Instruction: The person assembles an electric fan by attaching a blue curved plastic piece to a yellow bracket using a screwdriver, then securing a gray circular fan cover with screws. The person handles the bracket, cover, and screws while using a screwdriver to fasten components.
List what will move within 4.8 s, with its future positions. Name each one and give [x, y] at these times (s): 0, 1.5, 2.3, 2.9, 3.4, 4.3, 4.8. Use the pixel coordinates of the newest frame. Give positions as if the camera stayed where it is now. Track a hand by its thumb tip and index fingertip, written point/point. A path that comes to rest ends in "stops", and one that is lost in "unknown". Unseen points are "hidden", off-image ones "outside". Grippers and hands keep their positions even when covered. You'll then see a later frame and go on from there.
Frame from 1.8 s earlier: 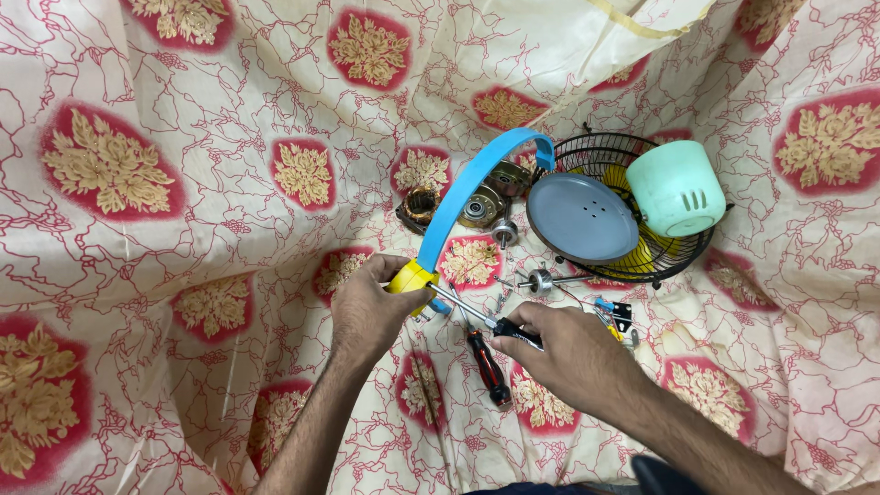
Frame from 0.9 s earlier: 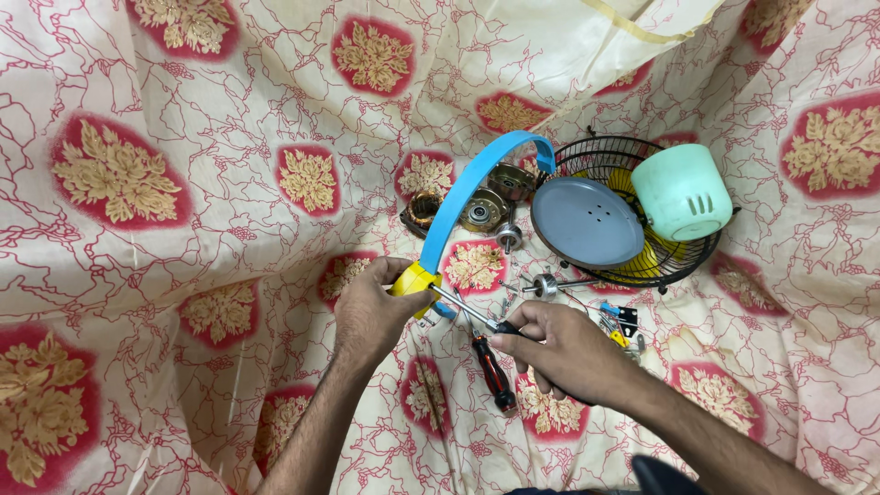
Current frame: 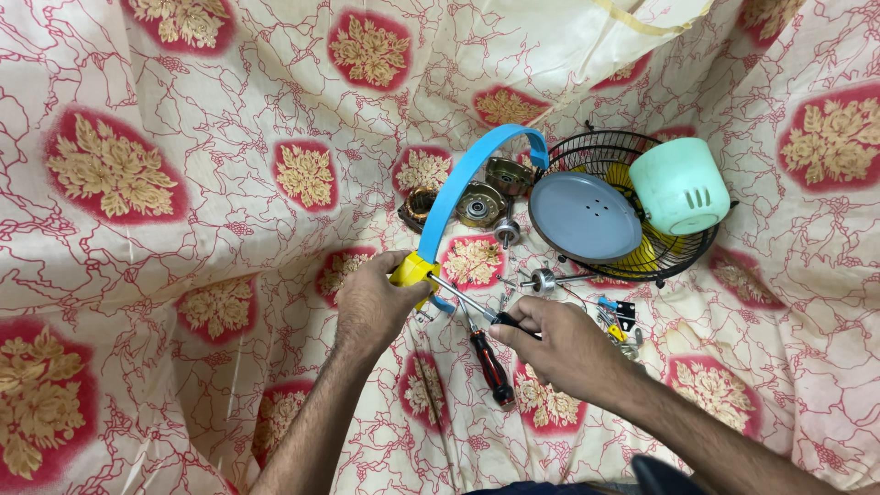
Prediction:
blue curved plastic arm with yellow bracket: [415, 271] [410, 289] [416, 284] stops
black-handled screwdriver: [509, 322] [498, 344] [499, 338] [504, 359] [499, 338] [509, 356] [504, 340]
left hand: [429, 287]/[408, 259] [434, 305]/[404, 279] [434, 303]/[405, 273] stops
right hand: [494, 331]/[508, 335] [494, 349]/[511, 360] [489, 353]/[519, 366] [494, 338]/[494, 382] [491, 349]/[515, 364] [495, 340]/[501, 373] [489, 346]/[515, 371]

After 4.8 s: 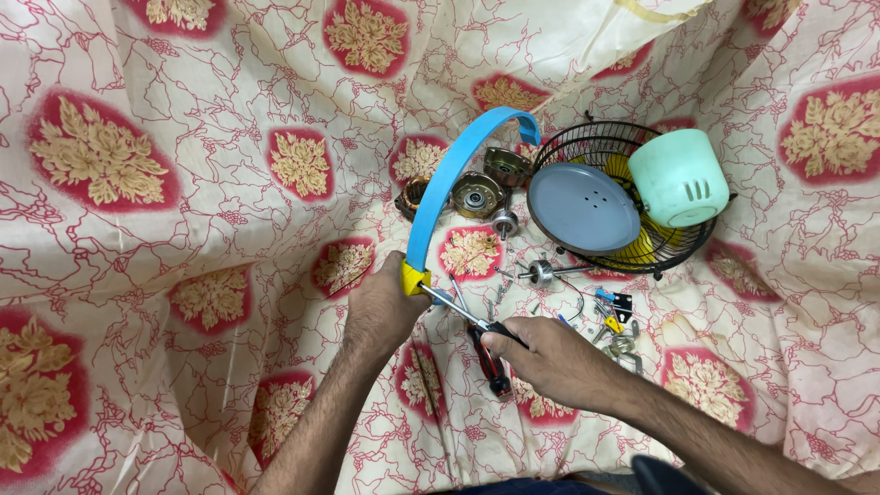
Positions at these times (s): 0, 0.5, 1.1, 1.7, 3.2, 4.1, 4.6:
blue curved plastic arm with yellow bracket: [414, 278] [416, 277] [416, 275] [417, 275] [409, 286] [380, 282] [429, 296]
black-handled screwdriver: [499, 333] [505, 346] [502, 326] [506, 338] [495, 347] [520, 339] [568, 326]
left hand: [433, 296]/[405, 266] [434, 297]/[406, 268] [432, 297]/[406, 268] [433, 296]/[409, 269] [429, 303]/[401, 271] [405, 296]/[378, 273] [420, 260]/[439, 278]
right hand: [485, 338]/[511, 364] [500, 319]/[496, 364] [489, 333]/[516, 355] [495, 327]/[504, 365] [487, 331]/[498, 372] [511, 323]/[517, 359] [566, 342]/[579, 328]

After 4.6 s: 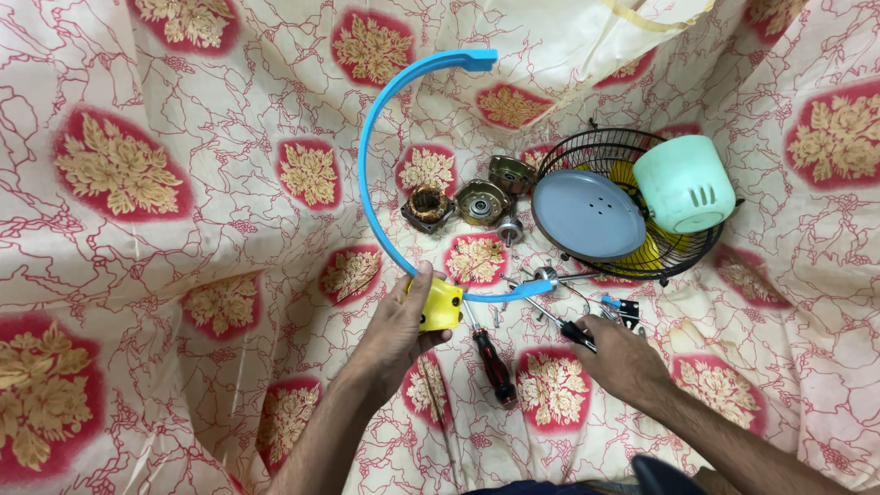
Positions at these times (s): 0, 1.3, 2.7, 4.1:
blue curved plastic arm with yellow bracket: [435, 300] [468, 280] [489, 289] [552, 242]
left hand: [426, 264]/[445, 283] [439, 254]/[472, 267] [471, 255]/[508, 272] [539, 236]/[539, 197]
right hand: [571, 347]/[584, 333] [560, 290]/[561, 286] [504, 339]/[495, 303] [593, 250]/[574, 209]

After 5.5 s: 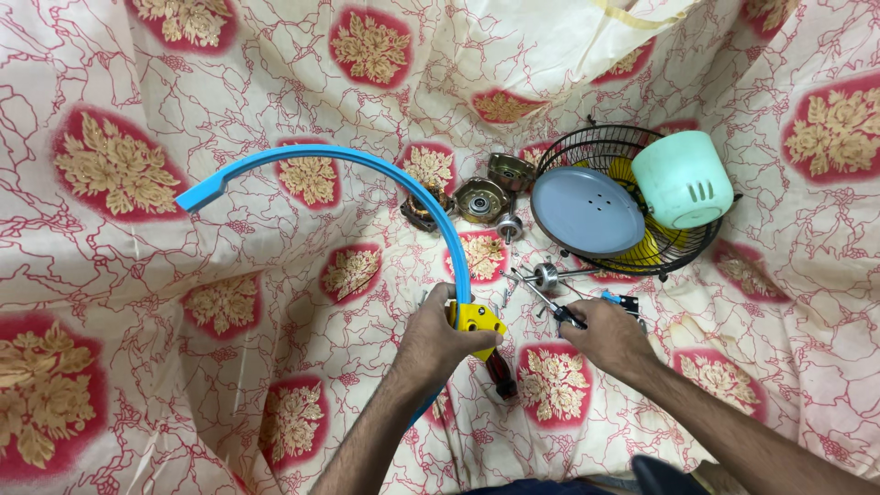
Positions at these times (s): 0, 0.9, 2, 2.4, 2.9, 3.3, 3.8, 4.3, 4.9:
blue curved plastic arm with yellow bracket: [474, 323] [443, 293] [447, 295] [449, 301] [451, 300] [450, 293] [454, 288] stops
black-handled screwdriver: [564, 315] [555, 348] [546, 351] [549, 346] [549, 355] [545, 359] [550, 344] [550, 348] [549, 351]
left hand: [499, 340]/[467, 302] [467, 309]/[431, 277] [467, 314]/[436, 278] [467, 321]/[435, 281] [468, 323]/[437, 280] [468, 311]/[439, 270] [472, 307]/[447, 267] [473, 305]/[445, 263] [470, 304]/[441, 261]
right hand: [565, 326]/[569, 324] [555, 345]/[564, 382] [537, 352]/[556, 391] [539, 363]/[548, 333] [531, 366]/[551, 358] [532, 347]/[547, 377] [537, 351]/[556, 366] [534, 361]/[561, 355] [529, 360]/[554, 357]

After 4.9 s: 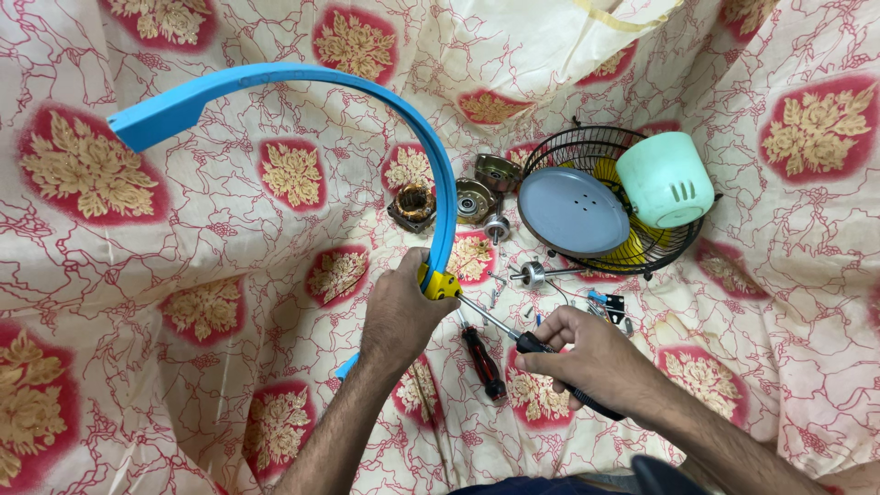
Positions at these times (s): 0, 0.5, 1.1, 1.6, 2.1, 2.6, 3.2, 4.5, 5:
blue curved plastic arm with yellow bracket: [440, 283] [438, 286] [437, 285] [438, 284] [441, 285] [436, 293] [464, 289] [332, 257] [361, 282]
black-handled screwdriver: [536, 349] [538, 356] [544, 358] [543, 359] [541, 349] [567, 359] [578, 329] [532, 325] [506, 301]
left hand: [457, 304]/[429, 261] [457, 307]/[427, 265] [460, 307]/[426, 267] [460, 303]/[428, 264] [463, 306]/[429, 264] [455, 319]/[433, 265] [495, 338]/[469, 275] [291, 237]/[349, 202] [341, 277]/[371, 232]
right hand: [517, 358]/[541, 355] [523, 343]/[537, 368] [525, 336]/[545, 377] [529, 335]/[543, 369] [523, 358]/[543, 359] [550, 340]/[576, 374] [559, 324]/[578, 356] [531, 354]/[526, 320] [501, 327]/[497, 285]

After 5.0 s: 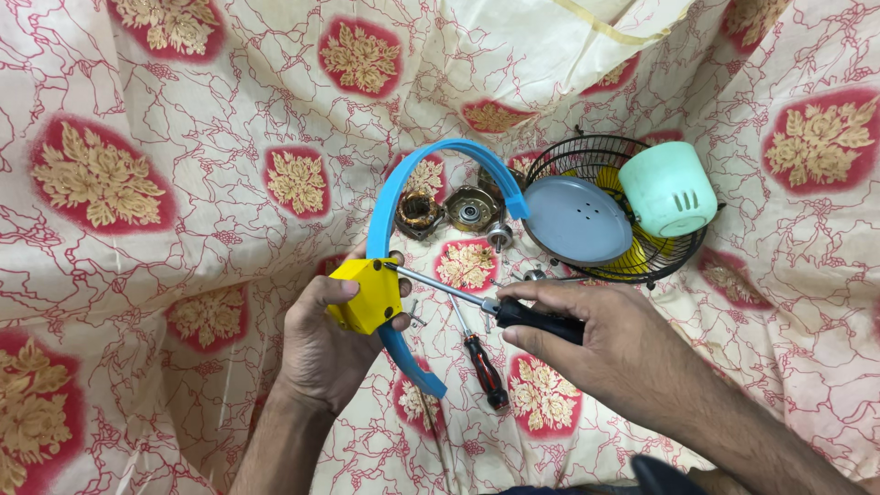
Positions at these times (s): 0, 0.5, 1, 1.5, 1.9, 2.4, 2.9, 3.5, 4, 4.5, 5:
blue curved plastic arm with yellow bracket: [369, 293] [389, 296] [397, 309] [395, 311] [396, 314] [388, 319] [404, 304] [413, 274] [432, 271] [450, 239] [374, 230]
black-handled screwdriver: [512, 312] [526, 323] [520, 347] [522, 360] [527, 368] [575, 323] [555, 341] [576, 352] stops
gray circular fan cover: [576, 220] [576, 220] [576, 220] [576, 220] [576, 220] [576, 220] [576, 220] [570, 211] [573, 230] [586, 225] [518, 318]
left hand: [349, 287]/[378, 244] [390, 314]/[402, 244] [416, 297]/[426, 263] [415, 297]/[427, 264] [417, 301]/[431, 266] [404, 309]/[398, 270] [397, 274]/[390, 245] [415, 252]/[406, 199] [440, 255]/[414, 193] [408, 188]/[488, 203] [410, 242]/[432, 234]
right hand: [506, 338]/[503, 296] [525, 348]/[517, 307] [526, 369]/[521, 352] [519, 365]/[523, 398] [521, 359]/[508, 377] [567, 348]/[577, 344] [566, 357]/[575, 339] [580, 257]/[570, 269] [622, 282]/[618, 276] [630, 272]/[602, 258] [578, 307]/[557, 299]

